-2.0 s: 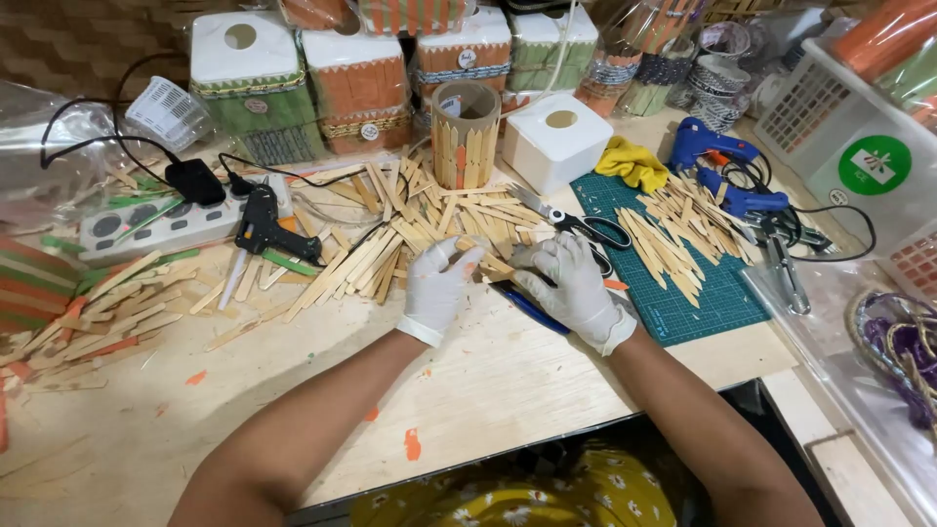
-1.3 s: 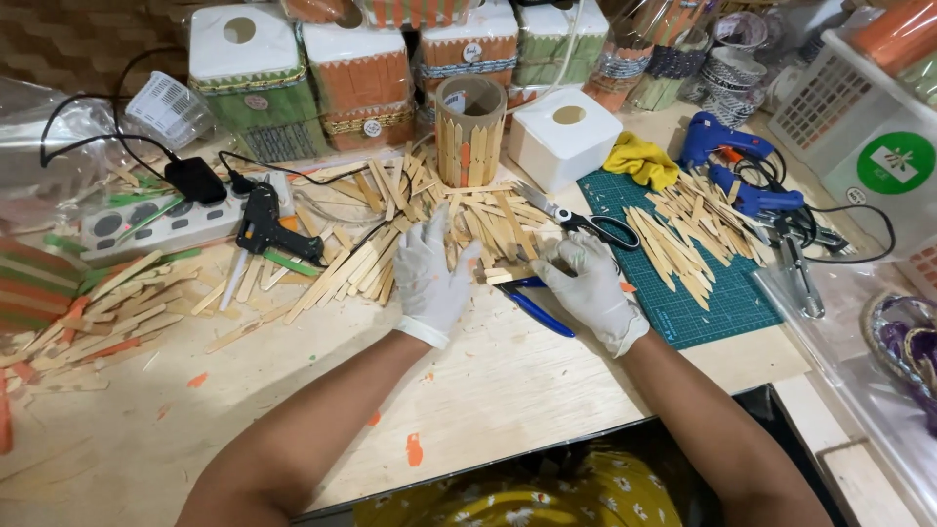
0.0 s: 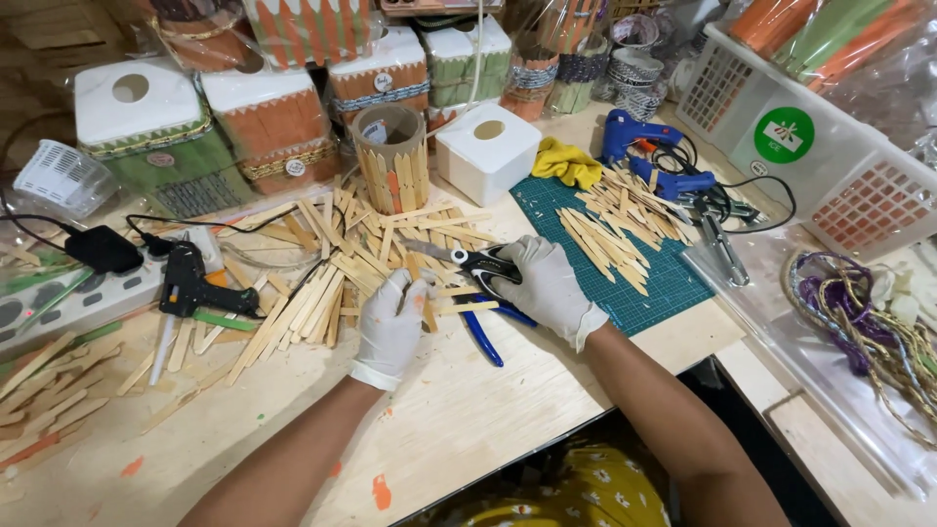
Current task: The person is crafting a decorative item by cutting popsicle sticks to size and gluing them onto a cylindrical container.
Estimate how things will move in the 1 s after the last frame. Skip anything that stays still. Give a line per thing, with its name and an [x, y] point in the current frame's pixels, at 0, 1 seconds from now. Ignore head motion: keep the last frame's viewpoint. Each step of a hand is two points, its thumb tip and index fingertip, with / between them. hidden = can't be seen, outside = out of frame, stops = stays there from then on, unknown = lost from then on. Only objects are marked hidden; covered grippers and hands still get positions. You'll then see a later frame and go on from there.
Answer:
black and white scissors: [468, 261] [513, 213]
left hand: [422, 284]/[428, 281] [402, 274]/[392, 258]
right hand: [495, 287]/[501, 258] [514, 242]/[530, 238]

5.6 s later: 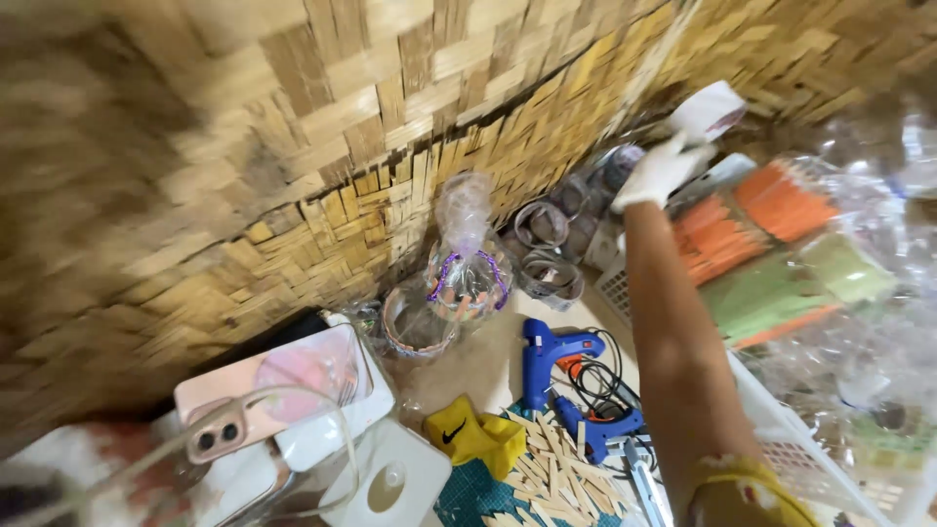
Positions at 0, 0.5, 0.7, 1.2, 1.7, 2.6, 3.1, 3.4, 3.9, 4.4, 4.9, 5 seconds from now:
white cardboard tape roll: [707, 113] [549, 389] outside outside outside outside outside outside outside outside outside outside
right hand: [684, 131]/[709, 140] [552, 436]/[564, 436] outside outside outside outside outside outside outside outside outside outside

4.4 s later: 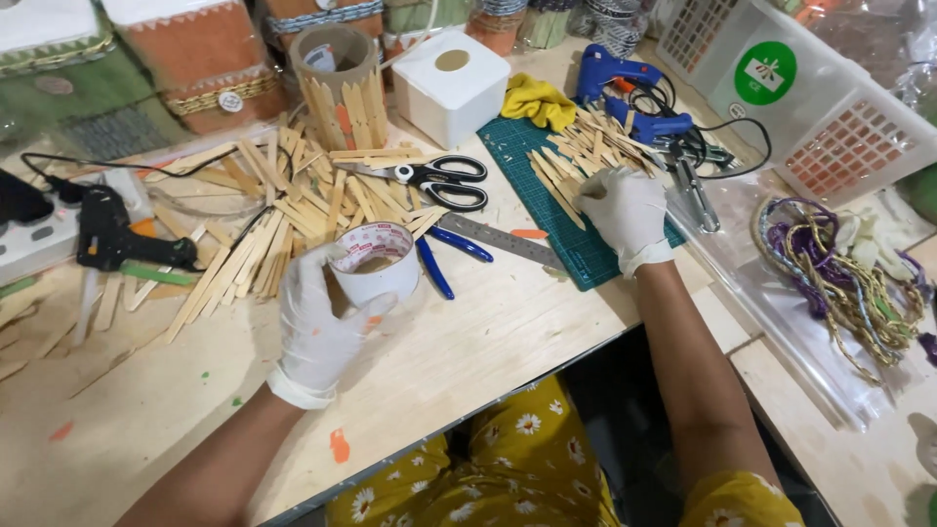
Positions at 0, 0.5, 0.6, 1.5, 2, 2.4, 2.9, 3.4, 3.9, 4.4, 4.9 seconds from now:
white cardboard tape roll: [375, 263] [392, 272] [395, 273] [396, 274] [398, 283] [400, 285] [403, 292] [403, 292] [404, 288] [403, 288] [403, 296]
wooden popsicle stick: hidden [594, 186] [568, 196] [410, 273] [422, 283] [433, 290] [429, 276] [432, 278] [426, 291] [426, 288] [420, 306]
left hand: [395, 299]/[338, 254] [402, 307]/[357, 261] [403, 309]/[359, 262] [387, 297]/[366, 275] [398, 312]/[367, 294] [398, 315]/[373, 282] [404, 322]/[374, 288] [405, 326]/[374, 291] [412, 327]/[367, 303] [418, 329]/[373, 318] [411, 324]/[394, 293]
right hand: [575, 201]/[582, 194] [581, 196]/[581, 188] [555, 205]/[557, 194] [423, 314]/[435, 309] [434, 314]/[440, 302] [434, 320]/[444, 312] [421, 317]/[439, 305] [423, 320]/[441, 309] [425, 317]/[440, 308] [420, 327]/[426, 316] [455, 324]/[448, 313]

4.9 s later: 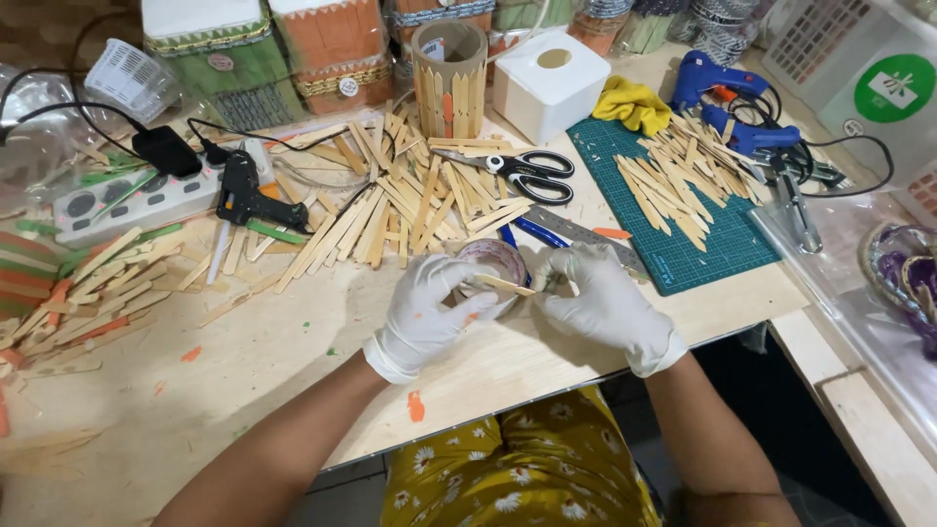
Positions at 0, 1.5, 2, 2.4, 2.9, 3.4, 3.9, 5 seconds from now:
black and white scissors: [502, 165] [503, 166] [551, 206] [553, 332] [523, 331] [524, 329] [530, 334] [608, 354]
wooden popsicle stick: [507, 285] [417, 238] [463, 193] [489, 227] [509, 246] [523, 267] [538, 281] [593, 300]
left hand: [498, 300]/[485, 270] [432, 235]/[427, 234] [421, 230]/[425, 224] [444, 257]/[453, 248] [464, 281]/[471, 271] [476, 295]/[480, 279] [495, 315]/[495, 300] [547, 315]/[547, 335]
right hand: [536, 308]/[531, 296] [548, 199]/[545, 170] [562, 256]/[556, 229] [551, 405]/[543, 350] [543, 380]/[554, 393] [545, 382]/[558, 386] [567, 393]/[568, 405] [598, 473]/[614, 472]

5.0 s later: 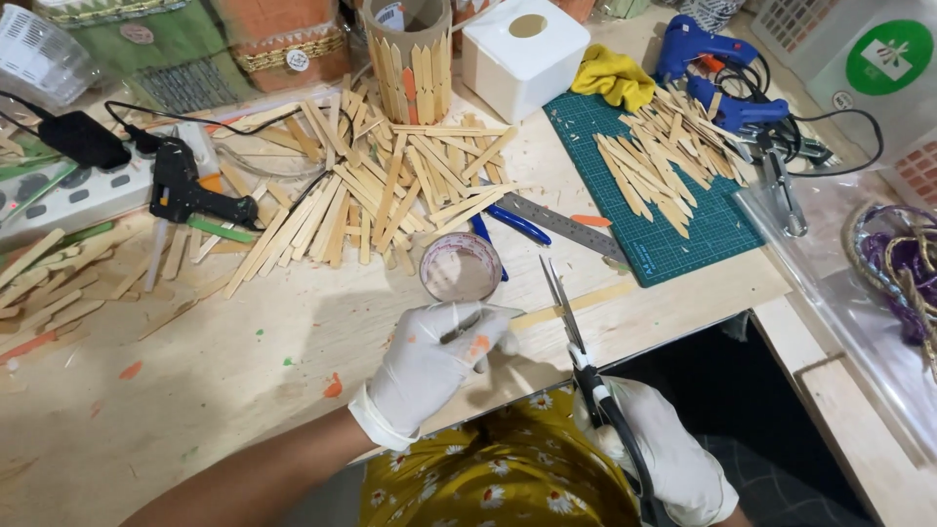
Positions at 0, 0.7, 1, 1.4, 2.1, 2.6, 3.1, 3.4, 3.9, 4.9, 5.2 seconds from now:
black and white scissors: [583, 367] [585, 384] [586, 393] [577, 393] [579, 389] [577, 388] [578, 387] [570, 373] [608, 381] [572, 386] [612, 307]
wooden popsicle stick: [568, 306] [566, 311] [571, 329] [561, 332] [560, 334] [556, 335] [563, 337] [536, 342] [541, 330] [521, 336] [513, 330]
left hand: [518, 323]/[519, 344] [513, 335]/[524, 352] [522, 346]/[540, 366] [514, 346]/[536, 369] [524, 354]/[533, 374] [522, 350]/[534, 373] [521, 358]/[530, 381] [521, 349]/[532, 372] [513, 350]/[530, 341] [499, 346]/[509, 340] [489, 346]/[508, 329]

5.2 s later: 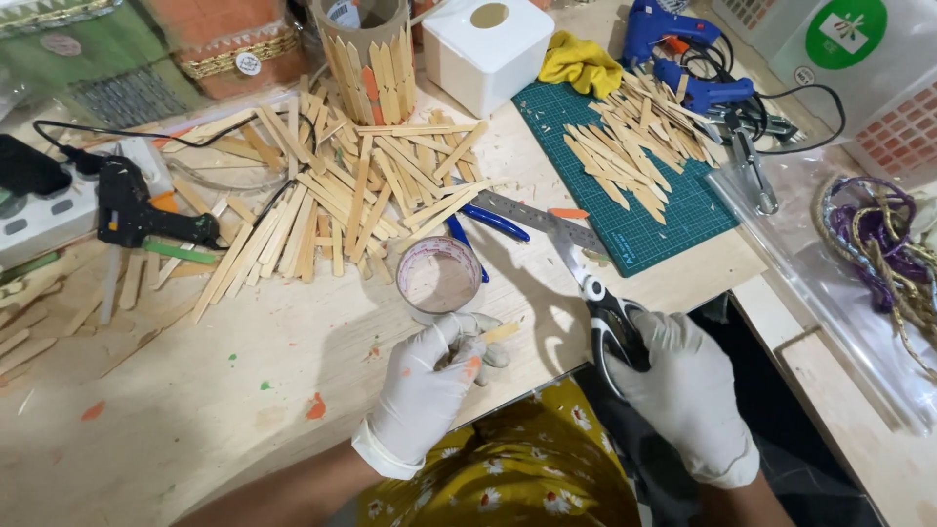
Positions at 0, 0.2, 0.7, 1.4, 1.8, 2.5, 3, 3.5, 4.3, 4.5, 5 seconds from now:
black and white scissors: [596, 296] [571, 288] [587, 274] stops
wooden popsicle stick: [499, 334] [491, 341] [358, 280] [388, 272] [371, 208] [393, 237] [395, 232] stops
blue-handled cutting pliers: [476, 227] [476, 227] [476, 227] [476, 227] [469, 214] [430, 172] [417, 189] [417, 196] [421, 202] [419, 202] [413, 204]
left hand: [476, 352]/[494, 333] [469, 353]/[491, 338] [350, 282]/[366, 277] [372, 287]/[377, 278] [358, 221]/[366, 194] [381, 226]/[378, 212] [385, 228]/[382, 215] [386, 225]/[380, 216] [388, 227]/[384, 218] [388, 230]/[386, 221] [391, 235]/[390, 223]
right hand: [597, 345]/[625, 337] [592, 326]/[622, 297] [522, 264]/[522, 231] [444, 257]/[492, 231] [480, 243]/[473, 197] [433, 188]/[426, 160] [424, 216]/[424, 185] [430, 218]/[423, 192] [424, 227]/[424, 202] [426, 226]/[420, 204] [417, 228]/[406, 206]

